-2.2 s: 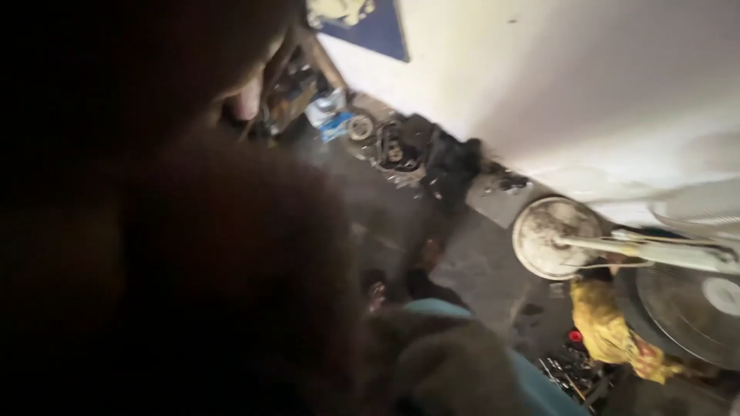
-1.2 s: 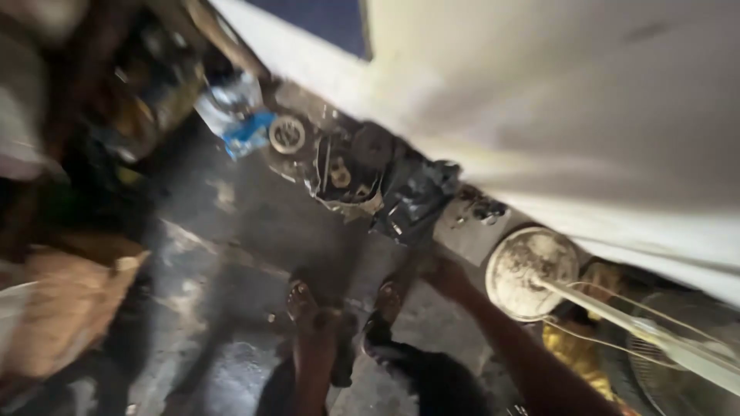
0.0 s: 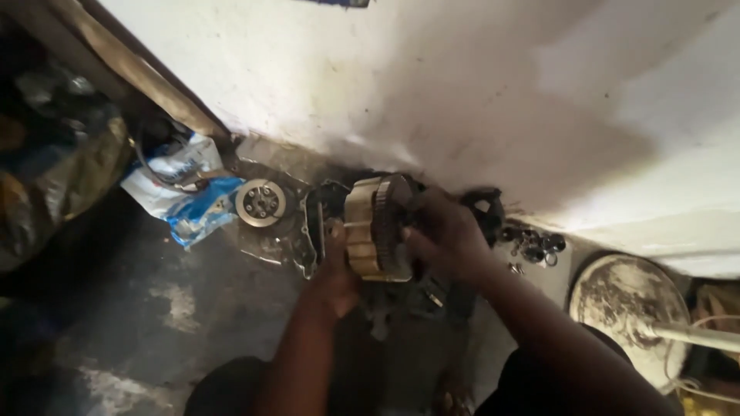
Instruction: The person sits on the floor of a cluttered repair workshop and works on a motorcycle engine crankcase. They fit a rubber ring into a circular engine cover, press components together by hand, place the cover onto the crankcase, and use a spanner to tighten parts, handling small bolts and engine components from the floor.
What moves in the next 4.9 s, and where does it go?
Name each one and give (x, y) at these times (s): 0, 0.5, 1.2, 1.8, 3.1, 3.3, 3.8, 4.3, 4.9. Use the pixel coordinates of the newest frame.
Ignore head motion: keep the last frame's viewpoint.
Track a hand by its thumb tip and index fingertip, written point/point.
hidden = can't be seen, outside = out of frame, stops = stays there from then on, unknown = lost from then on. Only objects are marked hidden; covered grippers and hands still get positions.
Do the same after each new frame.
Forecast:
metal clutch basket with gear: (379, 228) (340, 222) (359, 243) (342, 249) (381, 245) (382, 265) (369, 244) (366, 251) (367, 245)
dark grey rag: (377, 303) (398, 244) (379, 227) (381, 235) (426, 204) (420, 212) (382, 237) (374, 237) (367, 264)
left hand: (339, 227)/(378, 228) (292, 226)/(337, 199) (321, 232)/(359, 212) (299, 251)/(335, 221) (340, 244)/(368, 217) (350, 260)/(372, 227) (351, 232)/(336, 218) (355, 243)/(346, 221) (354, 230)/(333, 217)
right hand: (408, 232)/(412, 209) (395, 257)/(403, 216) (382, 264)/(375, 240) (389, 260)/(385, 240) (424, 215)/(392, 227) (426, 218)/(431, 205) (371, 257)/(370, 224) (385, 253)/(373, 236) (365, 267)/(359, 243)

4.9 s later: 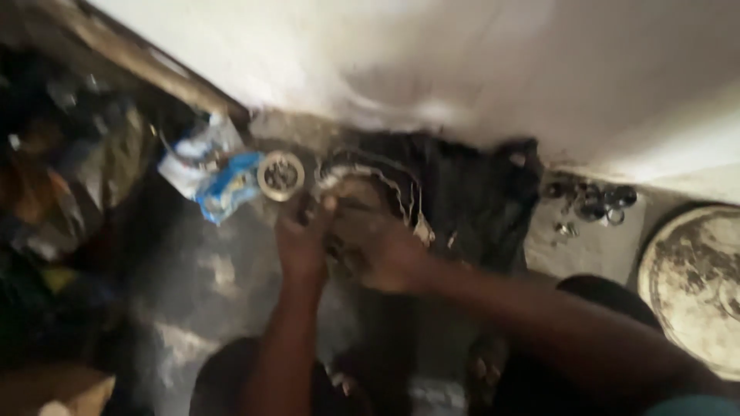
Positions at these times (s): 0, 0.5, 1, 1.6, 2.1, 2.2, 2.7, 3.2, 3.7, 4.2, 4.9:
metal clutch basket with gear: (356, 214) (331, 204) (345, 209) (346, 221) (334, 210) (335, 215) (302, 205) (347, 206) (496, 227) (491, 220) (491, 220)
dark grey rag: (353, 237) (350, 215) (351, 224) (359, 237) (374, 228) (392, 207) (377, 211) (403, 238) (525, 206) (452, 182) (395, 198)
left hand: (337, 199)/(317, 187) (325, 193)/(298, 183) (317, 194)/(303, 187) (339, 199)/(315, 192) (306, 196)/(294, 191) (305, 198)/(293, 191) (257, 206)/(256, 194) (327, 207)/(303, 192) (249, 179)/(255, 176) (254, 184)/(259, 183) (270, 195)/(275, 196)
right hand: (350, 241)/(342, 214) (366, 248)/(348, 219) (364, 235)/(351, 200) (372, 257)/(378, 246) (380, 262)/(349, 215) (391, 217)/(374, 184) (356, 216)/(362, 196) (384, 209)/(377, 195) (523, 215)/(528, 206) (437, 195)/(454, 186) (381, 194)/(387, 187)

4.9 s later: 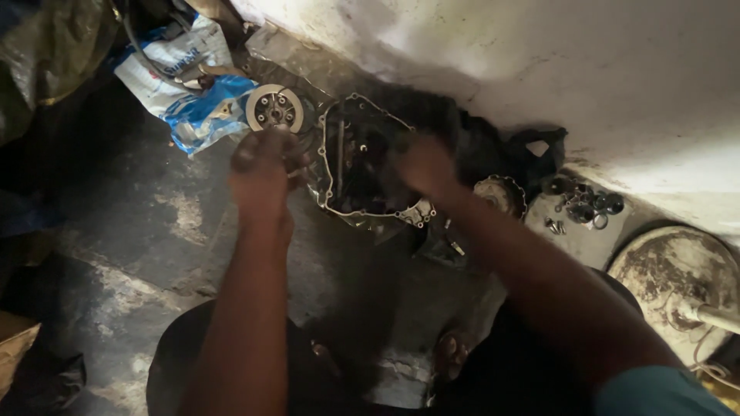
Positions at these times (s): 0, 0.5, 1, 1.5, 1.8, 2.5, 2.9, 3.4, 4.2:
dark grey rag: (405, 162) (398, 190) (373, 175) (423, 144) (384, 160) (416, 203) (407, 167) (437, 117) (454, 133)
thin ring-shaped clutch plate: (376, 156) (346, 175) (365, 168) (354, 154) (395, 180) (399, 134) (419, 127) (398, 122) (440, 111)
left hand: (281, 130)/(285, 133) (341, 129)/(380, 130) (310, 120)/(371, 103) (282, 109)/(337, 98) (339, 150)/(366, 121) (285, 116)/(304, 74) (308, 134)/(305, 108) (298, 111)/(315, 105) (338, 135)/(337, 116)
right hand: (391, 155)/(398, 149) (379, 151)/(379, 151) (373, 167)/(376, 129) (401, 168)/(391, 146) (380, 165)/(378, 119) (384, 147)/(374, 152) (400, 119)/(391, 144) (400, 145)/(395, 128) (439, 124)/(442, 119)

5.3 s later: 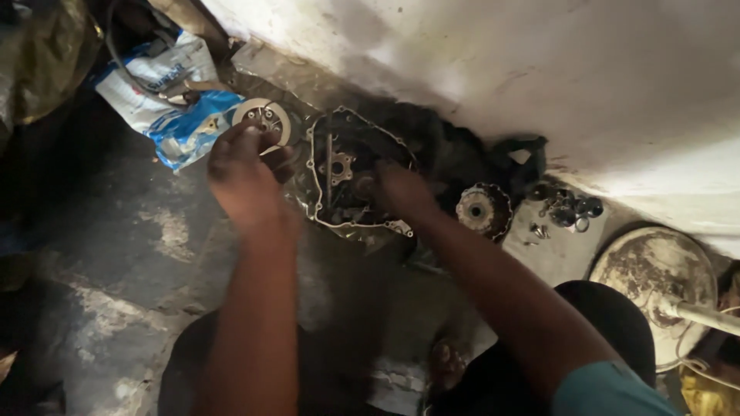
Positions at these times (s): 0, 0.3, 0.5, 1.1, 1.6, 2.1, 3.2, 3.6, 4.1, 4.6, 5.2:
oil pump with sprocket and round strainer: hidden hidden hidden hidden hidden (424, 133) (346, 146) (346, 195) (346, 166) (368, 175) (345, 156)
left hand: (250, 133)/(252, 121) (255, 129)/(257, 121) (253, 132)/(256, 121) (239, 133)/(242, 124) (236, 136)/(239, 127) (253, 136)/(256, 128) (330, 135)/(361, 138) (305, 152)/(368, 169) (310, 123)/(354, 152) (321, 136)/(375, 166) (324, 137)/(334, 128)
right hand: (368, 185)/(375, 176) (362, 184)/(364, 173) (341, 193)/(340, 170) (396, 166)/(399, 155) (455, 173)/(462, 160) (424, 142)/(433, 130) (375, 178)/(363, 174) (397, 192)/(378, 109) (384, 177)/(390, 104) (389, 148)/(387, 113) (398, 153)/(404, 142)

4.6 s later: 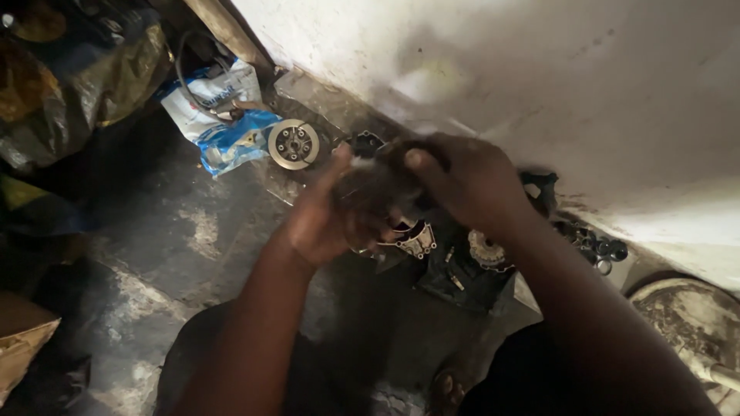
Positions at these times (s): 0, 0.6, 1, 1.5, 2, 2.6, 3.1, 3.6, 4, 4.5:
oil pump with sprocket and round strainer: (379, 187) (362, 170) (343, 171) (338, 174) (348, 177) (359, 186) (362, 182) (355, 184) stops
left hand: (340, 149)/(388, 182) (343, 151)/(354, 145) (314, 148)/(336, 146) (296, 153)/(314, 144) (296, 158)/(317, 147) (324, 160)/(342, 152) (330, 162)/(346, 156) (322, 160)/(343, 152) (314, 159)/(330, 147) (312, 160)/(334, 154)
right hand: (397, 164)/(401, 134) (410, 172)/(418, 162) (389, 179)/(380, 128) (397, 176)/(402, 117) (392, 181)/(390, 119) (394, 177)/(397, 123) (400, 186)/(400, 125) (401, 174)/(401, 137) (398, 189)/(398, 131) (402, 176)/(403, 133)

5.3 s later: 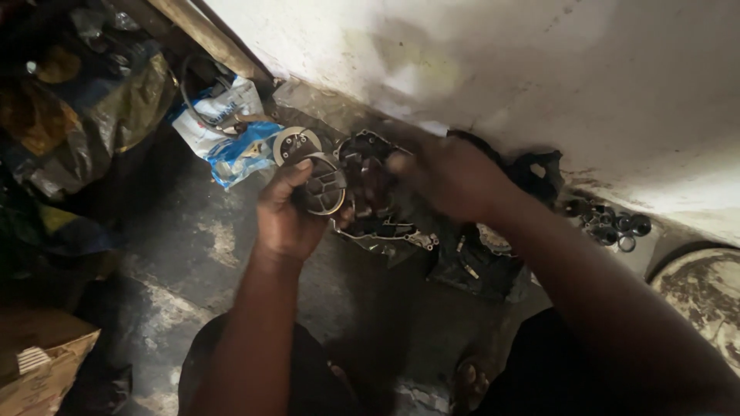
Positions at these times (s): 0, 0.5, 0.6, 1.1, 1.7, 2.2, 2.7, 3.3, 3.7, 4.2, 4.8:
oil pump with sprocket and round strainer: (343, 183) (353, 169) (354, 172) (346, 186) (358, 153) (368, 171) (364, 162) (358, 151) (360, 147) (367, 148) (361, 170)
left hand: (300, 164)/(323, 157) (301, 146)/(327, 144) (305, 148)/(328, 147) (305, 152)/(325, 157) (307, 143)/(339, 152) (359, 171)/(359, 151) (334, 156)/(350, 146) (364, 167)/(351, 178) (353, 165)/(346, 172) (377, 193)/(351, 184) (331, 151)/(353, 149)
right hand: (382, 181)/(376, 115) (381, 207)/(376, 134) (379, 198)/(369, 135) (371, 210)/(351, 162) (390, 176)/(388, 119) (380, 183)/(378, 152) (372, 195)/(378, 163) (378, 194)/(391, 163) (379, 195)/(392, 157) (388, 187)/(392, 163) (377, 186)/(381, 155)

